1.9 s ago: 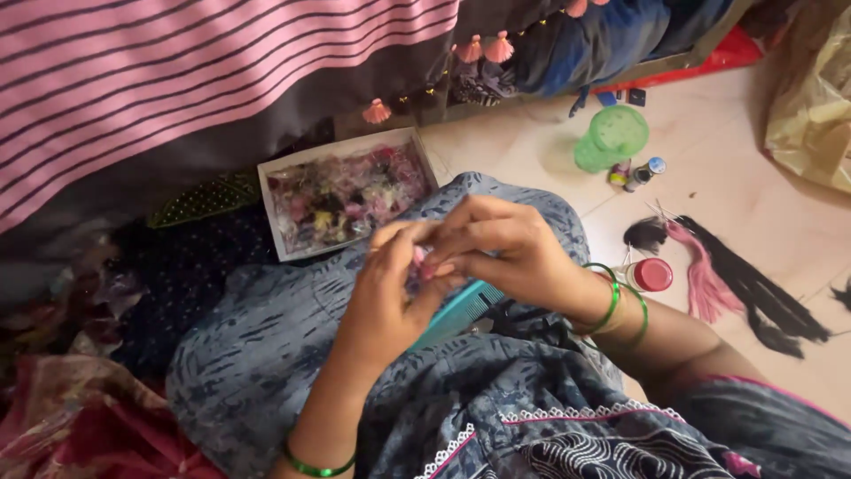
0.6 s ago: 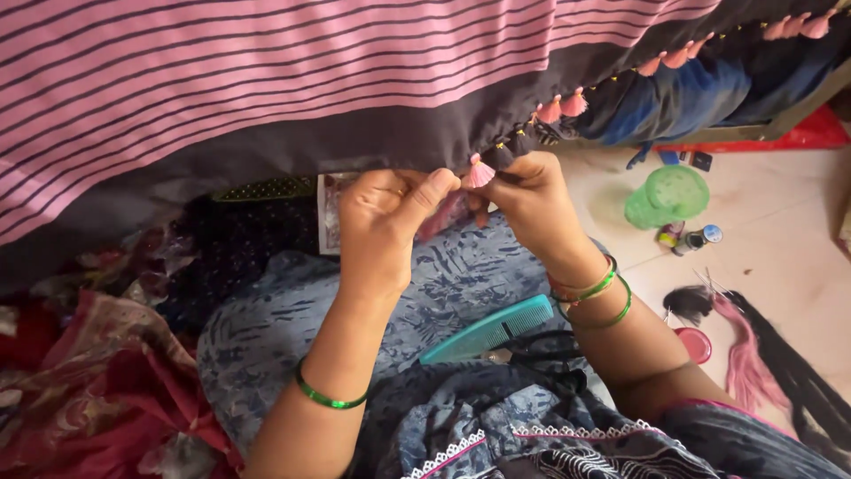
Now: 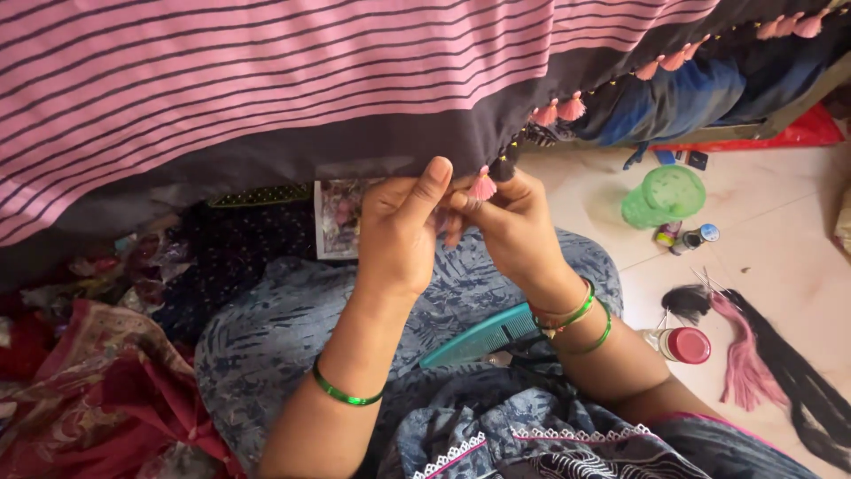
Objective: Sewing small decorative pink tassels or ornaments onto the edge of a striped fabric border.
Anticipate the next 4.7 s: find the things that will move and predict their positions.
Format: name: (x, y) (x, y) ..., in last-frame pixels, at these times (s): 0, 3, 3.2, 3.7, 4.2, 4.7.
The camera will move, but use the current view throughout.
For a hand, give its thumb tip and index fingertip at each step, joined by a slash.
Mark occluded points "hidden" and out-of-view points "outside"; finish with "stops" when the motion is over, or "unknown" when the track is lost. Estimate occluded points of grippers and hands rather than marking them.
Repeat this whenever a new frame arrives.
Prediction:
pink thread bundle with needle: (452, 224) (623, 179) (533, 266) (460, 192) (477, 207) (471, 182)
left hand: (435, 167)/(469, 187) (474, 187)/(479, 177) (475, 188)/(477, 182) (459, 191)/(466, 192) (463, 163)/(473, 177) (475, 149)/(488, 154)
right hand: (455, 199)/(447, 197) (838, 266)/(792, 282) (642, 316)/(613, 334) (490, 158)/(473, 175) (485, 204)/(490, 194) (504, 343)/(487, 323)

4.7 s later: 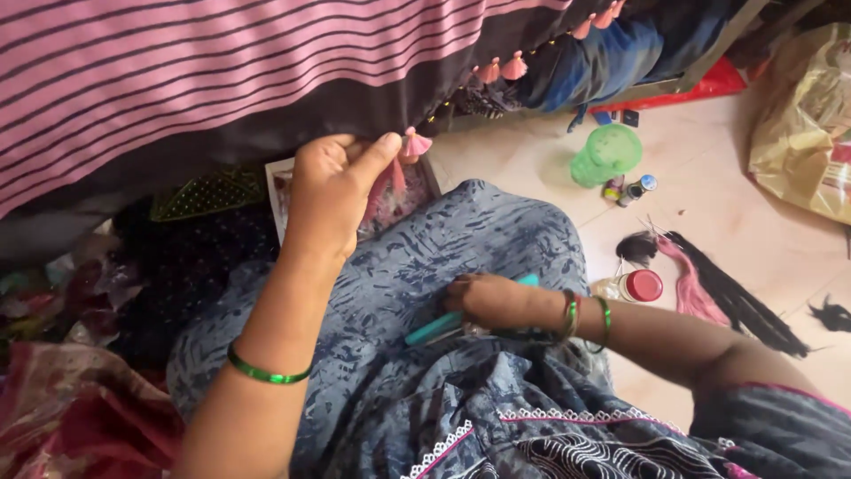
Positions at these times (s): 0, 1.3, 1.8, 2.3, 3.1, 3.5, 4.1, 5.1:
pink thread bundle with needle: (396, 176) (375, 216) (397, 201) (417, 220) (414, 204) (427, 222) (421, 216) (419, 231)
teal comb: (459, 317) (475, 236) (426, 310) stops
left hand: (394, 140)/(410, 142) (371, 160)/(389, 179) (401, 216)/(412, 221) (401, 202)/(418, 204) (412, 189)/(407, 183) (410, 181)/(409, 179) (413, 187)/(423, 193) (389, 177)/(405, 184)
right hand: (466, 326)/(447, 309) (456, 250)/(429, 257) (394, 152)/(386, 175) (427, 228)/(420, 230) outside outside (445, 219)/(442, 217) (423, 237)/(407, 205)

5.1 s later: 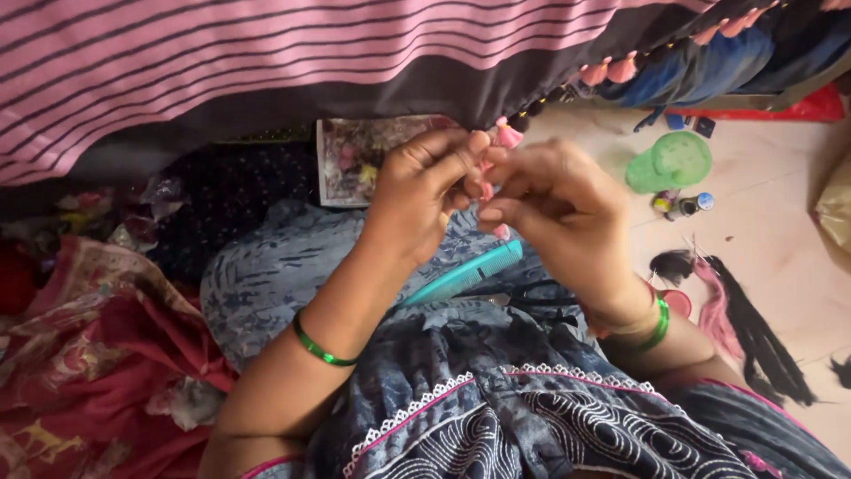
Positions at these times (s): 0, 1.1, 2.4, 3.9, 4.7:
pink thread bundle with needle: (492, 200) (430, 192) (441, 177) (448, 160) (458, 172)
thin gold thread: hidden (488, 141) (464, 145) (482, 143) (474, 122)
left hand: (475, 139)/(488, 150) (476, 156)/(471, 174) (448, 134)/(450, 125) (459, 146)/(461, 135) (458, 134)/(450, 143)
right hand: (499, 205)/(496, 167) (520, 123)/(514, 115) (509, 149)/(481, 146) (476, 114)/(474, 90) (474, 126)/(475, 130)

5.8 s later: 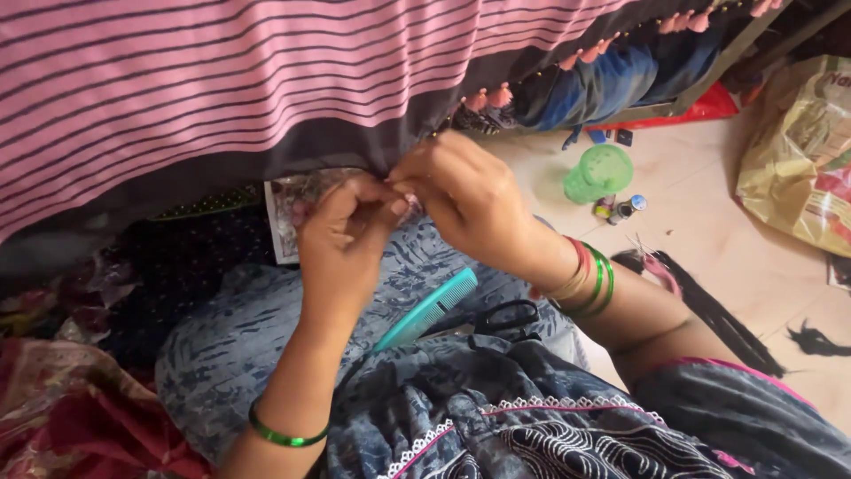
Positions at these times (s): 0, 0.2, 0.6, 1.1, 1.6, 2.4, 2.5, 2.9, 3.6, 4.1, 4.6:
thin gold thread: (394, 186) (386, 185) (396, 184) (403, 180) (413, 173) (388, 186) (386, 186) (389, 171) (394, 174) (430, 180) (405, 218)
left hand: (404, 205)/(396, 200) (387, 199)/(384, 196) (394, 195)/(393, 195) (413, 208)/(403, 200) (388, 180)/(399, 159) (370, 189)/(362, 200) (370, 185)/(371, 195) (410, 194)/(405, 188) (410, 188)/(396, 191) (391, 187)/(382, 193) (395, 219)/(391, 215)
right hand: (415, 185)/(406, 171) (414, 193)/(389, 170) (413, 189)/(405, 175) (422, 153)/(425, 151) (427, 199)/(426, 188) (443, 186)/(411, 177) (440, 190)/(414, 177) (430, 183)/(421, 169) (420, 187)/(411, 171) (452, 175)/(454, 173) (426, 219)/(427, 217)

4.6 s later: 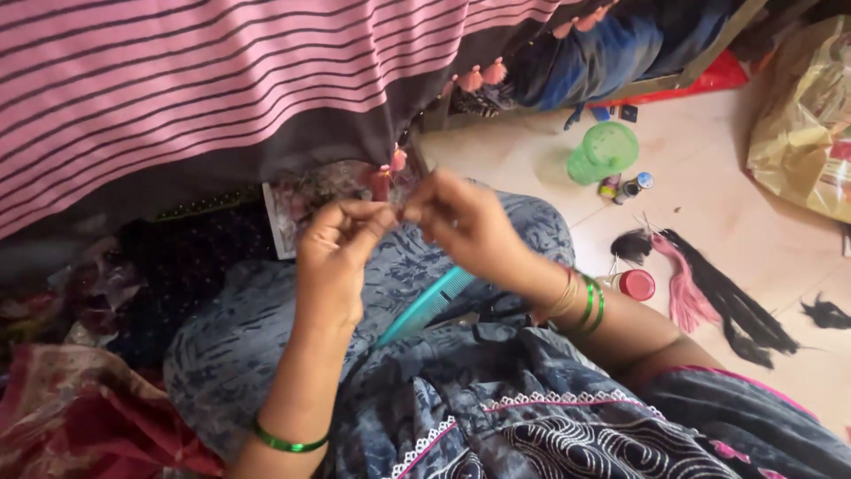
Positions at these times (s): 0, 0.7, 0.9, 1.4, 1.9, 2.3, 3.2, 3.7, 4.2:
pink thread bundle with needle: (380, 189) (380, 189) (370, 196) (345, 213) (322, 178) (358, 193) (345, 307) (339, 282) (500, 145)
black-handled scissors: (485, 315) (512, 324) (556, 321) (465, 233) (497, 201) (481, 157) (483, 309) (476, 327) (476, 327)
thin gold thread: (396, 210) (353, 146) (336, 140) (325, 167) hidden hidden hidden hidden hidden
left hand: (386, 212)/(382, 208) (353, 163)/(342, 140) (335, 149)/(328, 153) (319, 181)/(314, 179) (325, 123)/(341, 142) (351, 147)/(362, 142) (337, 328)/(352, 329) (296, 306)/(315, 306) (398, 213)/(374, 179)
right hand: (418, 210)/(418, 208) (575, 363)/(547, 334) (602, 350)/(576, 324) (508, 284)/(516, 270) (543, 259)/(555, 238) (531, 213)/(543, 158) (524, 304)/(504, 291) (382, 237)/(366, 231) (440, 184)/(438, 172)

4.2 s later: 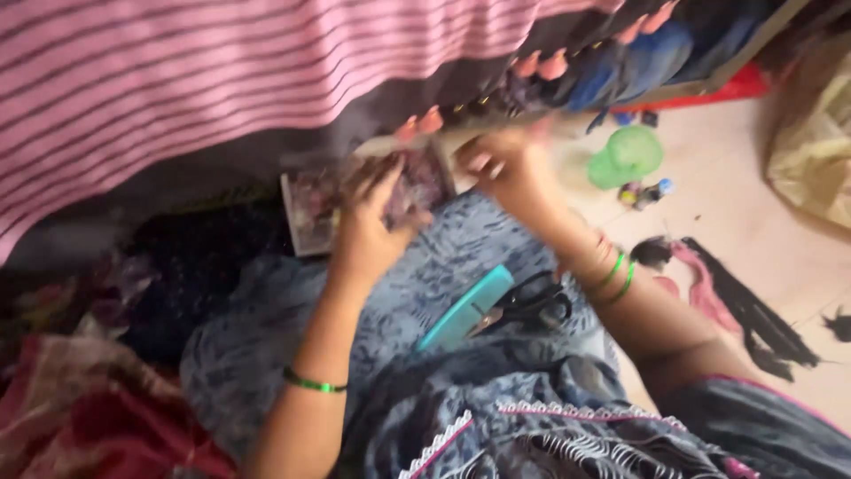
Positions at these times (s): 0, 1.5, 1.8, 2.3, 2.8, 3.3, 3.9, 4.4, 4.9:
pink thread bundle with needle: (532, 133) (405, 196) (436, 218) (414, 205) (401, 203) (424, 215) (442, 87) (521, 198) (401, 173)
left hand: (423, 199)/(400, 163) (367, 151)/(381, 157) (379, 180)/(385, 175) (392, 179)/(398, 173) (381, 164)/(397, 211) (420, 148)/(439, 186) (404, 128)/(429, 147) (416, 169)/(416, 148) (391, 164)/(407, 169)
right hand: (467, 170)/(465, 159) (412, 154)/(408, 160) (416, 170)/(414, 180) (420, 173)/(418, 180) (440, 178)/(443, 168) (448, 144)/(455, 146) outside (625, 193)/(605, 197) (428, 125)/(412, 148)

